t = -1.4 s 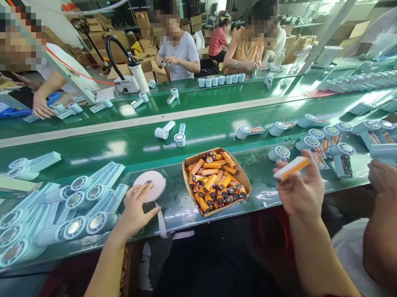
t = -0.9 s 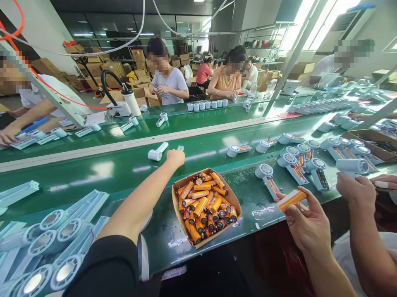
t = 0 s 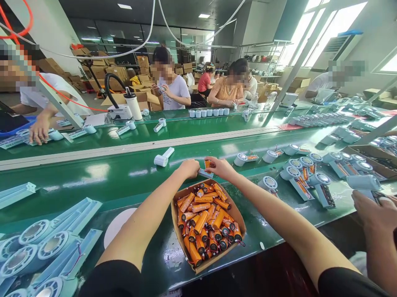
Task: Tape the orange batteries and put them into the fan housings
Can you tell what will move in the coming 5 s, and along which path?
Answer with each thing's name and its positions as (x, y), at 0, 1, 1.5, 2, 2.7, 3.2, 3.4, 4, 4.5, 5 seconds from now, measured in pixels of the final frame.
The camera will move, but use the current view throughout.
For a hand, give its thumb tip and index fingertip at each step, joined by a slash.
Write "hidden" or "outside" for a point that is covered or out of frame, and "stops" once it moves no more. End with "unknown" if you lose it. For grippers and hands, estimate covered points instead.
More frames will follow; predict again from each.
white tape roll: (119, 228) (119, 228) (135, 230) (148, 238) (170, 250) (168, 252) (166, 251) (153, 250) (141, 223) (141, 223)
orange battery: (208, 165) (225, 162) (233, 161) stops
light blue fan housing: (203, 172) (205, 167) (234, 161) stops
orange battery: hidden hidden hidden hidden (208, 240) (193, 259) (197, 256) (283, 181) (281, 242) (273, 202)
light blue fan housing: (163, 158) (163, 158) (163, 158) (163, 158) (163, 158) (163, 158) (163, 158) (163, 158) (163, 158) (211, 166)
left hand: (200, 176)/(197, 173) (168, 197)/(169, 192) (140, 254)/(141, 234) unknown
right hand: (205, 171)/(202, 161) (209, 170)/(206, 170) (189, 242)/(185, 219) (196, 229)/(185, 223) (209, 227)/(213, 217) (205, 253)/(203, 234) (202, 251)/(199, 213) (274, 190)/(281, 177) (280, 241)/(269, 219) (269, 205)/(265, 187)

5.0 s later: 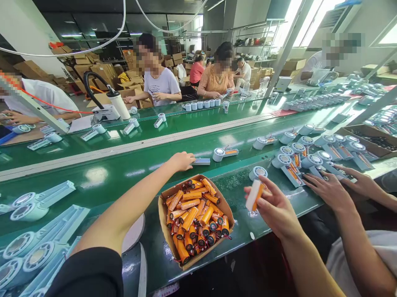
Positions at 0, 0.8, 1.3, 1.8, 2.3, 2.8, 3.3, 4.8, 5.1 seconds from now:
white tape roll: (133, 231) (133, 231) (133, 231) (122, 235) (129, 250) (134, 257) (152, 247) (135, 239) (135, 239)
orange battery: (256, 196) (204, 162) (200, 152) (206, 150) stops
light blue fan housing: (198, 162) (199, 162) (195, 158) (210, 156) stops
orange battery: hidden hidden hidden (195, 174) (177, 228) (177, 227) (198, 217) (243, 195) (194, 167)
light blue fan housing: hidden hidden hidden hidden hidden hidden hidden (140, 197) (180, 174)
left hand: (190, 170)/(194, 166) (203, 161)/(200, 159) (195, 158)/(195, 154) (133, 231)/(135, 219) (138, 261)/(142, 244) (154, 266)/(152, 251) (162, 264)/(164, 244) (125, 208)/(134, 205) (173, 173)/(174, 175)
right hand: (254, 198)/(252, 179) (205, 166)/(202, 161) (203, 167)/(199, 165) (192, 174)/(190, 172) (167, 235)/(167, 217) (174, 238)/(178, 216) (184, 229)/(185, 211) (231, 194)/(235, 180) (188, 170)/(191, 158)

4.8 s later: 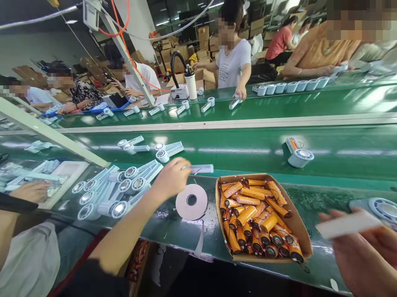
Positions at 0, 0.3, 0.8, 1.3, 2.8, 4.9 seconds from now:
white tape roll: (192, 201) (192, 201) (192, 201) (192, 201) hidden (181, 204)
orange battery: (349, 226) (267, 161) (241, 160) hidden (274, 174) (274, 174)
light blue fan housing: (197, 169) (236, 162) (238, 161) (235, 152) (286, 163) (286, 163)
left hand: (188, 174)/(193, 175) (230, 159)/(231, 160) (241, 152)/(236, 152) (233, 152)/(236, 151) unknown
right hand: (327, 216)/(339, 200) (263, 162)/(267, 149) (238, 164)/(236, 156) (234, 168)/(231, 165) (260, 296)/(267, 281) unknown

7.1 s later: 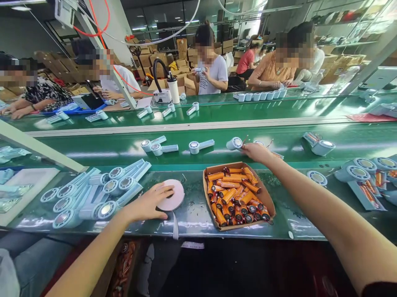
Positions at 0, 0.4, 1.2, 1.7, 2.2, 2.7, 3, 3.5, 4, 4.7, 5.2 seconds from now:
white tape roll: (170, 195) (168, 193) (176, 194) (192, 205) (198, 199) (179, 199) (179, 199) (179, 199) (179, 199) (168, 205) (178, 217)
light blue fan housing: (238, 145) (238, 147) (254, 147) stops
orange battery: hidden hidden hidden (234, 210) (238, 202) (322, 184) (308, 175) (237, 144) (231, 152) (238, 153) (238, 153)
light blue fan housing: (200, 146) (200, 146) (200, 146) (200, 146) (200, 146) (200, 146) (224, 142) (228, 151) stops
left hand: (167, 208)/(177, 193) (167, 208)/(168, 199) (178, 211)/(178, 198) (178, 216)/(193, 211) (195, 217)/(206, 209) (190, 176)/(190, 169) (225, 151)/(223, 147) (224, 148)/(224, 150) (231, 145)/(229, 146) (161, 222)/(166, 208) (184, 241)/(181, 220)
right hand: (241, 153)/(240, 153) (233, 150)/(236, 150) (233, 198)/(218, 186) (228, 215)/(223, 190) (230, 199)/(225, 190) (324, 182)/(318, 171) (314, 182)/(319, 174) (232, 149)/(232, 145) (226, 159)/(227, 155) (230, 188)/(225, 185) (219, 212)/(217, 210)

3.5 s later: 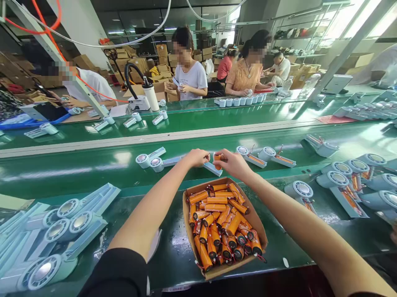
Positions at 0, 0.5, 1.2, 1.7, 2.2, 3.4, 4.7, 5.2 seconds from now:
white tape roll: (154, 242) (154, 242) (137, 250) outside (144, 282) (137, 237) stops
orange battery: (218, 161) (214, 167) (246, 157) stops
light blue fan housing: (210, 167) (211, 167) (239, 157) stops
orange battery: hidden hidden hidden (190, 265) (183, 272) hidden (217, 154) (219, 159)
light blue fan housing: (164, 163) (164, 163) (164, 163) (164, 163) (164, 163) (164, 163) (208, 161) (210, 162)
left hand: (207, 161)/(207, 162) (214, 157)/(212, 157) (131, 271)/(139, 246) outside/(148, 284) (152, 287)/(157, 276) outside (203, 163)/(204, 163) (204, 165)/(206, 164)
right hand: (215, 162)/(214, 158) (210, 172)/(211, 167) (215, 210)/(209, 206) (196, 272)/(192, 273) (187, 280)/(186, 232) outside (215, 157)/(213, 150) (219, 161)/(214, 156)

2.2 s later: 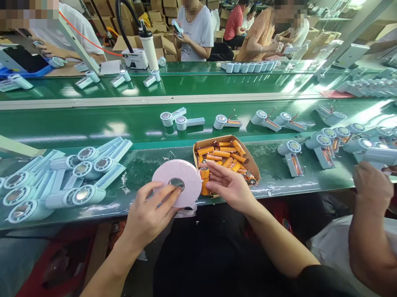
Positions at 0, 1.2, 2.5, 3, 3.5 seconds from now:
white tape roll: (177, 184) (159, 169) stops
orange battery: (205, 180) hidden (224, 115) (224, 120) (227, 124)
light blue fan housing: (188, 123) (188, 123) (215, 121) (217, 121) (220, 123)
left hand: (175, 198)/(180, 191) (238, 199)/(231, 207) (208, 125)/(208, 126) (209, 127)/(211, 128) (215, 126)/(216, 127)
right hand: (205, 188)/(201, 165) (210, 217)/(205, 212) (221, 119)/(219, 112) (224, 124)/(220, 119) (226, 126)/(222, 123)

